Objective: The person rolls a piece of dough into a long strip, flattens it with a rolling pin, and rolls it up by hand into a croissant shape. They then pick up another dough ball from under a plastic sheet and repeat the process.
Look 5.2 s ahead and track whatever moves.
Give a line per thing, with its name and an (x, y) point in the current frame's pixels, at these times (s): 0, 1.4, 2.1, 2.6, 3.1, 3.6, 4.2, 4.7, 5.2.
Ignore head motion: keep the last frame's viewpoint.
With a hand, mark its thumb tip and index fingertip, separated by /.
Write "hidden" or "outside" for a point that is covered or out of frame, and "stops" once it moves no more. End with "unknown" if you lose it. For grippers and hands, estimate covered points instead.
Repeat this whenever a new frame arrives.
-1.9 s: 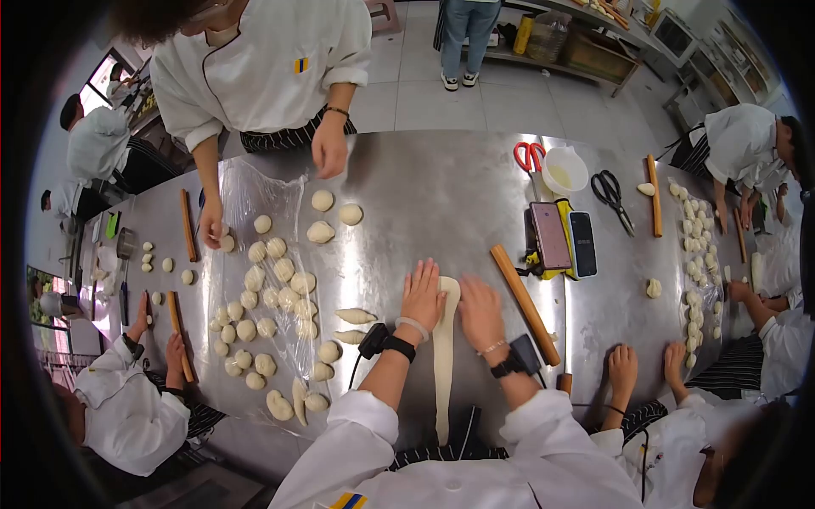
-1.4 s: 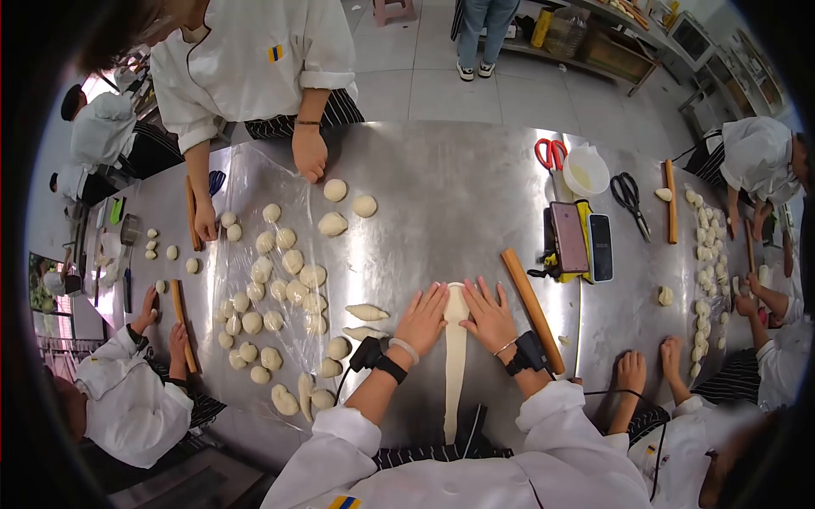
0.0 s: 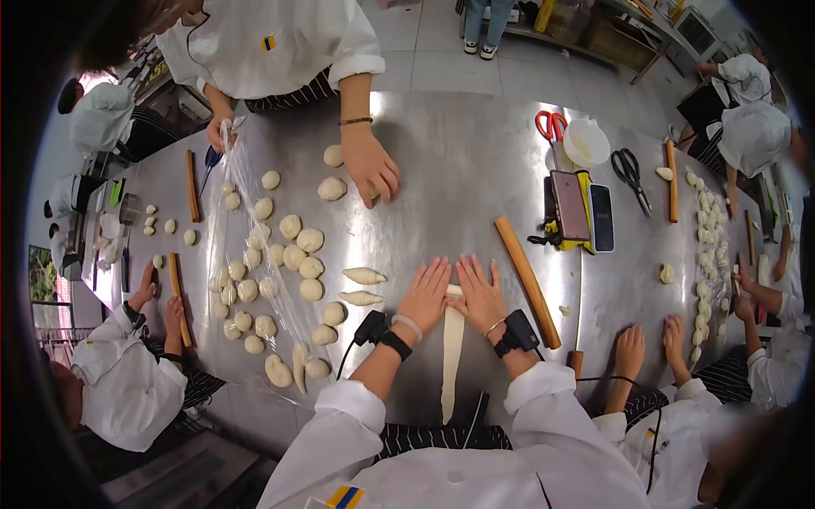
piece of croissant dough: (453, 324) (452, 340) (454, 340) (454, 351) (450, 365) (450, 362) (459, 372) (456, 370) (446, 373)
left hand: (447, 304)/(447, 270) (442, 347)/(449, 314) (443, 333)/(452, 307) (436, 362)/(443, 336) (441, 364)/(445, 338) (439, 359)/(446, 345) (459, 381)/(468, 371) (449, 402)/(460, 399) (439, 400)/(453, 395)
right hand: (453, 303)/(463, 267) (456, 357)/(468, 320) (466, 330)/(464, 310) (462, 368)/(471, 335) (451, 374)/(460, 342) (450, 364)/(451, 336) (463, 382)/(458, 366) (457, 383)/(447, 370) (445, 405)/(442, 388)

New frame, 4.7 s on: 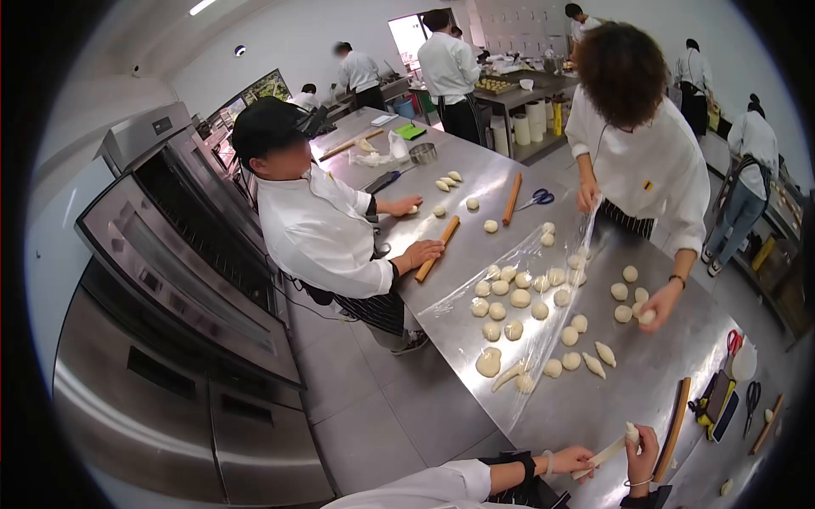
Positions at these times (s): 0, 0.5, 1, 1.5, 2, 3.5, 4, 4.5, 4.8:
piece of croissant dough: (628, 438) (624, 435) (626, 433) (616, 415) (620, 413) (610, 423) (608, 426) (606, 429) (603, 431)
left hand: (594, 463)/(596, 469) (582, 462)/(585, 467) (584, 457)/(583, 465) (597, 448)/(597, 453) (591, 447)/(593, 451) stops
right hand: (628, 443)/(634, 428) (629, 442)/(638, 428) (630, 437)/(637, 425) (617, 415)/(621, 403) (625, 415)/(628, 401) (615, 428)/(622, 414) (613, 430)/(618, 419) (609, 435)/(615, 423) (605, 439)/(613, 424)

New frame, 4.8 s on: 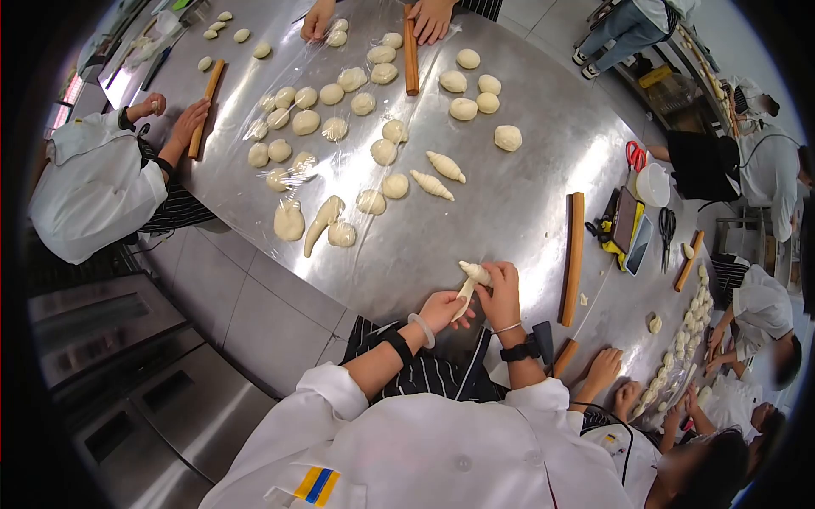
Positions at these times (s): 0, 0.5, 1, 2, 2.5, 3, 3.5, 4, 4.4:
piece of croissant dough: (475, 274) (473, 274) (470, 279) (463, 290) (461, 297) (457, 302) (454, 301) (451, 310) (448, 311)
left hand: (465, 297)/(473, 304) (465, 298)/(473, 305) (464, 299)/(469, 309) (459, 309)/(463, 321) (456, 311)/(459, 322) (452, 318)/(456, 326) (451, 321)/(457, 327) (447, 323)/(451, 331) (446, 325)/(452, 332)
right hand: (481, 284)/(486, 265) (482, 282)/(485, 268) (476, 288)/(481, 272) (474, 298)/(476, 282) (466, 309)/(469, 289) (461, 316)/(467, 292) (461, 313)/(465, 296) (455, 321)/(460, 306) (458, 320)/(462, 305)

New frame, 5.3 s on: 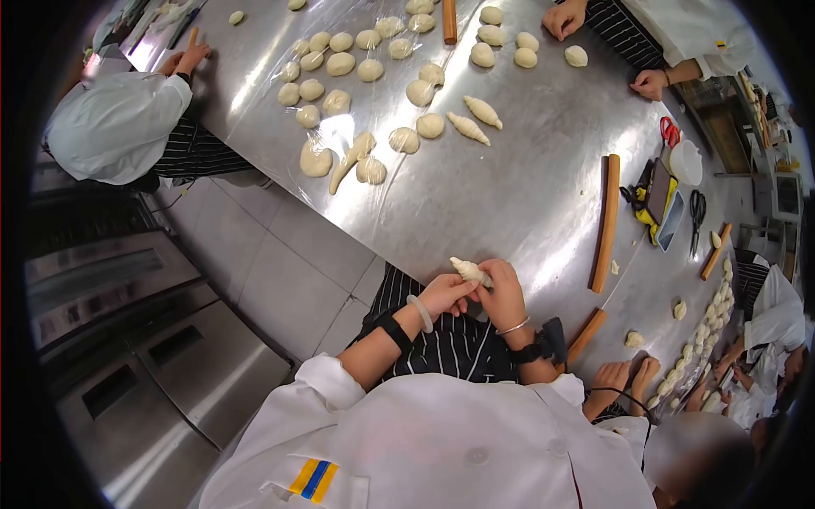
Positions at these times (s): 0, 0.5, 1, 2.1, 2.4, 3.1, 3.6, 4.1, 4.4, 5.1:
piece of croissant dough: (471, 272) (475, 268) (498, 230) (631, 234) (607, 207) (579, 209) (565, 181) (614, 198) (603, 220) (598, 281)
left hand: (476, 281)/(478, 292) (483, 285)/(488, 274) (498, 264)/(512, 239) (559, 228)/(589, 57) (583, 249)/(619, 170) (553, 263)/(578, 140) (546, 216)/(576, 118) (608, 203)/(618, 154) (604, 226)/(613, 197) (585, 246)/(598, 255)
right hand: (478, 284)/(483, 269) (499, 276)/(501, 253) (497, 263)/(513, 225) (596, 286)/(660, 200) (541, 256)/(656, 193) (574, 296)/(621, 322) (640, 435)/(648, 422) (732, 312)/(750, 303) (636, 306)/(705, 244) (608, 318)/(665, 231)

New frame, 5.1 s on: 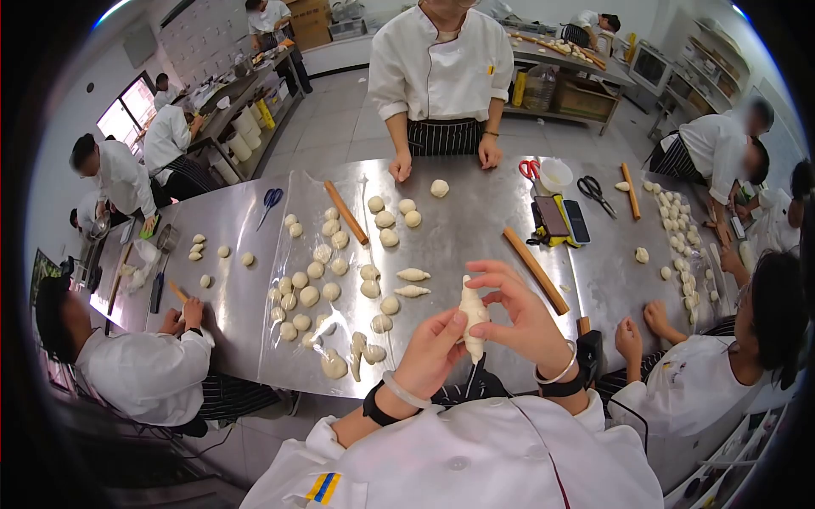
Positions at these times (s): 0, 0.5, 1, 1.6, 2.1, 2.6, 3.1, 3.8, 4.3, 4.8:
piece of croissant dough: (472, 318) (443, 298) (446, 300) (445, 311) (446, 312) (447, 311) (442, 304) (433, 301) (435, 301) (444, 303)
left hand: (458, 312)/(481, 307) (434, 303)/(444, 283) (438, 306)/(445, 281) (444, 319)/(449, 296) (441, 319)/(445, 295) (441, 319)/(447, 296) (441, 312)/(446, 291) (427, 308)/(425, 281) (414, 304)/(430, 282) (439, 313)/(440, 283)
right hand: (476, 325)/(472, 285) (472, 318)/(466, 290) (473, 307)/(474, 288) (465, 318)/(468, 303) (481, 294)/(475, 292) (471, 300)/(472, 287) (472, 302)/(480, 293) (445, 344)/(441, 334) (448, 322)/(454, 288) (452, 322)/(464, 290)

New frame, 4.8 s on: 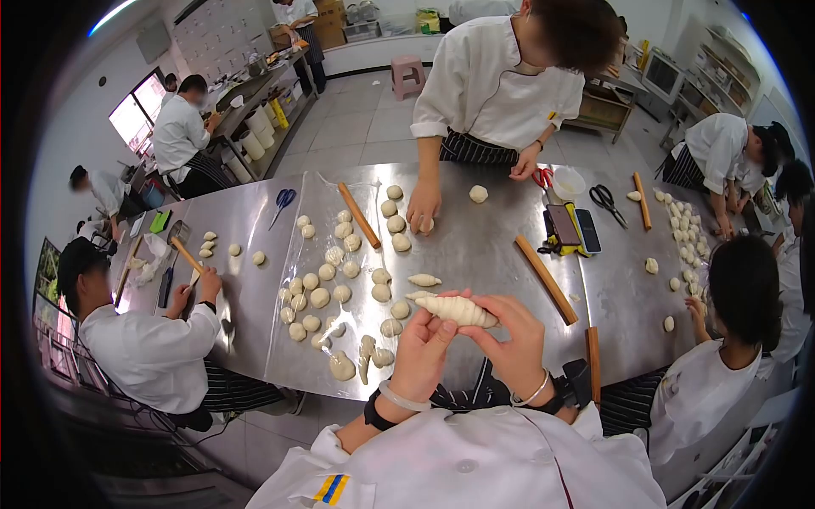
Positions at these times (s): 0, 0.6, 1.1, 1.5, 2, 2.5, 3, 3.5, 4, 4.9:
piece of croissant dough: (457, 310) (438, 300) (450, 319) (438, 333) (430, 315) (442, 324) (425, 328) (554, 232) (488, 323) (428, 298)
left hand: (452, 320)/(453, 290) (415, 306)/(434, 278) (401, 325)/(431, 297) (423, 344)/(450, 335) (395, 332)/(437, 306) (408, 336)/(414, 317) (412, 335)/(422, 316) (385, 341)/(400, 322) (378, 364)/(388, 357) (438, 299)/(425, 290)
right hand: (464, 329)/(478, 298) (467, 332)/(483, 285) (462, 331)/(457, 298) (449, 325)/(440, 296) (423, 344)/(433, 299) (447, 317)/(427, 335) (446, 326)/(438, 318) (539, 253)/(554, 218) (501, 368)/(506, 344) (498, 354)/(505, 352)

